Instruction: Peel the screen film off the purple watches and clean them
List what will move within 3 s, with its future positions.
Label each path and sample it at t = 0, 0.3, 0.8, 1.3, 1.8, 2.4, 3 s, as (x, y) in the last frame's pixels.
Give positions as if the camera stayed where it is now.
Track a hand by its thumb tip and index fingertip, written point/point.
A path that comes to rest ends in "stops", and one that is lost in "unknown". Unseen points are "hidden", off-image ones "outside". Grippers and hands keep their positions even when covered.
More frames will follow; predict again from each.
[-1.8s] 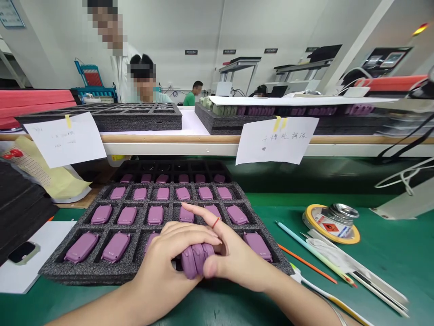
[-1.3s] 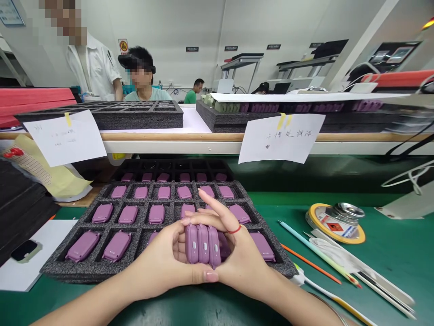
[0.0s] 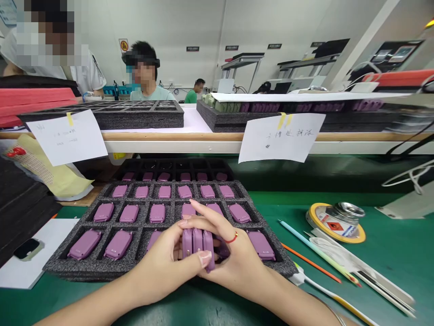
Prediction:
purple smartwatch body: (208, 249) (206, 246) (209, 252) (213, 257) (212, 242) stops
purple smartwatch body: (198, 244) (196, 245) (199, 252) (202, 256) (201, 240) stops
purple smartwatch body: (188, 243) (186, 245) (188, 254) (192, 260) (190, 239) stops
left hand: (215, 252)/(209, 233) (218, 264)/(210, 231) (216, 264)/(218, 238) (218, 263)/(225, 248) (222, 268)/(209, 226) (220, 271)/(212, 232) (222, 273)/(209, 231)
right hand: (188, 263)/(192, 201) (188, 273)/(189, 212) (221, 210)/(192, 198) (189, 280)/(188, 199) (188, 261)/(197, 192) (188, 258)/(199, 195) (188, 263)/(199, 197)

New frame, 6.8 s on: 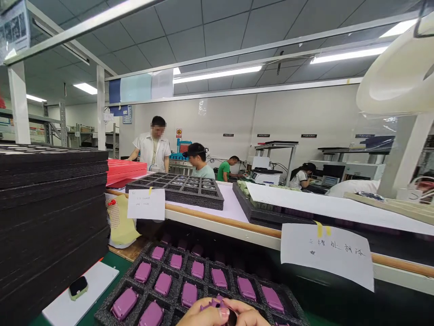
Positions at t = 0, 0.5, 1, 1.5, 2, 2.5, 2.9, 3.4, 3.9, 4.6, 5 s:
purple smartwatch body: hidden hidden outside outside outside outside outside outside (233, 319) outside outside
purple smartwatch body: hidden hidden outside outside (212, 324) (213, 325) outside outside (220, 303) (215, 301) (214, 299)
purple smartwatch body: hidden hidden outside outside (205, 323) (206, 325) outside outside (210, 304) (205, 302) (204, 301)

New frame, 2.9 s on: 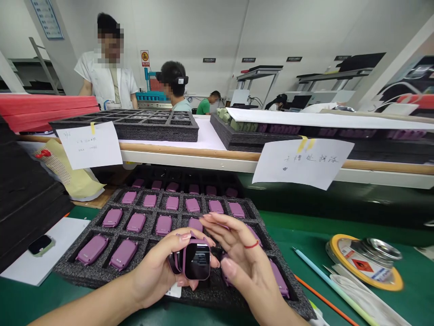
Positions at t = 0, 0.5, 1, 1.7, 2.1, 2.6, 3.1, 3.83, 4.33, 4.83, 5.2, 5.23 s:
purple smartwatch body: (197, 261) (199, 257) (198, 249) (200, 256) (200, 256) (208, 262) (209, 246) hidden hidden (211, 241) stops
purple smartwatch body: (180, 261) (182, 258) (185, 237) (180, 236) (179, 235) (183, 250) (177, 235) (196, 264) (194, 261) (196, 265) (196, 261) (196, 260)
purple smartwatch body: (173, 263) (175, 261) (175, 241) (169, 240) (168, 239) (171, 252) (166, 241) (179, 272) (177, 269) (178, 272) (176, 268) (176, 268)
left hand: (193, 231)/(209, 243) (195, 231)/(205, 239) (202, 231)/(203, 241) (198, 230)/(195, 242) (196, 228)/(194, 243) (209, 249)/(195, 250) (201, 230)/(192, 237) (194, 230)/(204, 245) (194, 229)/(201, 247) (195, 232)/(207, 250) (194, 231)/(208, 243) (194, 231)/(208, 243)
right hand: (220, 254)/(212, 217) (215, 281)/(201, 279) (189, 277)/(200, 227) (198, 273)/(195, 229) (199, 271)/(195, 232) (213, 248)/(198, 243) (200, 262)/(201, 228) (195, 285)/(201, 264) unknown

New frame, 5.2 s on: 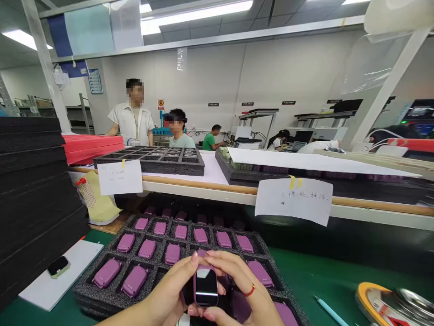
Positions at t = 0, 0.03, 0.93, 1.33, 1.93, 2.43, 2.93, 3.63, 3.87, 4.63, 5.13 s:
purple smartwatch body: (206, 286) (206, 285) (206, 285) (206, 284) (209, 288) (209, 296) (208, 287) (203, 300) hidden hidden hidden
purple smartwatch body: (189, 290) (188, 289) (190, 286) (189, 285) (192, 288) (193, 276) (190, 288) (187, 268) (208, 289) (212, 291) (209, 286)
left hand: (205, 252)/(217, 270) (205, 252)/(217, 270) (204, 251)/(219, 273) (205, 248)/(222, 273) (208, 255)/(219, 273) (217, 265)/(212, 284) (208, 251)/(218, 274) (191, 236)/(200, 264) (206, 250)/(220, 282) (210, 259)/(227, 277) (210, 256)/(227, 276)
right hand: (206, 305)/(207, 261) (206, 304)/(208, 260) (206, 307)/(210, 259) (242, 267)/(237, 260) (227, 305)/(212, 295) (204, 318)/(207, 269) (208, 311)/(212, 260) (219, 276)/(220, 249) (209, 306)/(215, 280) (222, 289)/(223, 297) (205, 313)/(214, 257)

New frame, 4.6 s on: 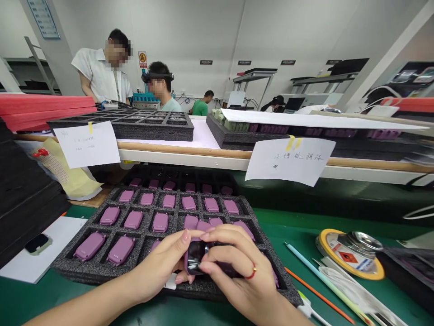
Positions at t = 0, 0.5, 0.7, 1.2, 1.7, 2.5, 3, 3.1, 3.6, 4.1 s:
left hand: (195, 228)/(211, 240) (194, 227)/(212, 241) (194, 224)/(212, 252) (194, 229)/(211, 250) (196, 242)/(213, 253) (192, 225)/(213, 239) (190, 226)/(211, 239) (190, 226)/(211, 241) (193, 228)/(194, 244) (192, 223)/(191, 244)
right hand: (206, 255)/(207, 262) (189, 276)/(198, 226) (190, 274)/(195, 233) (190, 272)/(194, 233) (191, 271)/(196, 233) (218, 262)/(208, 262) (212, 275)/(196, 270) (210, 273)/(196, 271) (191, 288)/(197, 240) (196, 267)/(198, 234)

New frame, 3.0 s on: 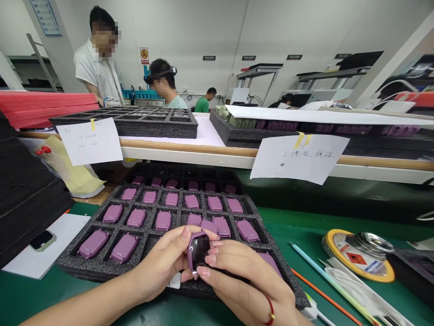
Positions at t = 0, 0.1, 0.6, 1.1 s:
left hand: (194, 226)/(216, 239) (194, 225)/(216, 240) (198, 227)/(198, 243) (197, 222)/(194, 243)
right hand: (216, 275)/(201, 271) (215, 273)/(201, 271) (196, 288)/(202, 240) (199, 266)/(202, 234)

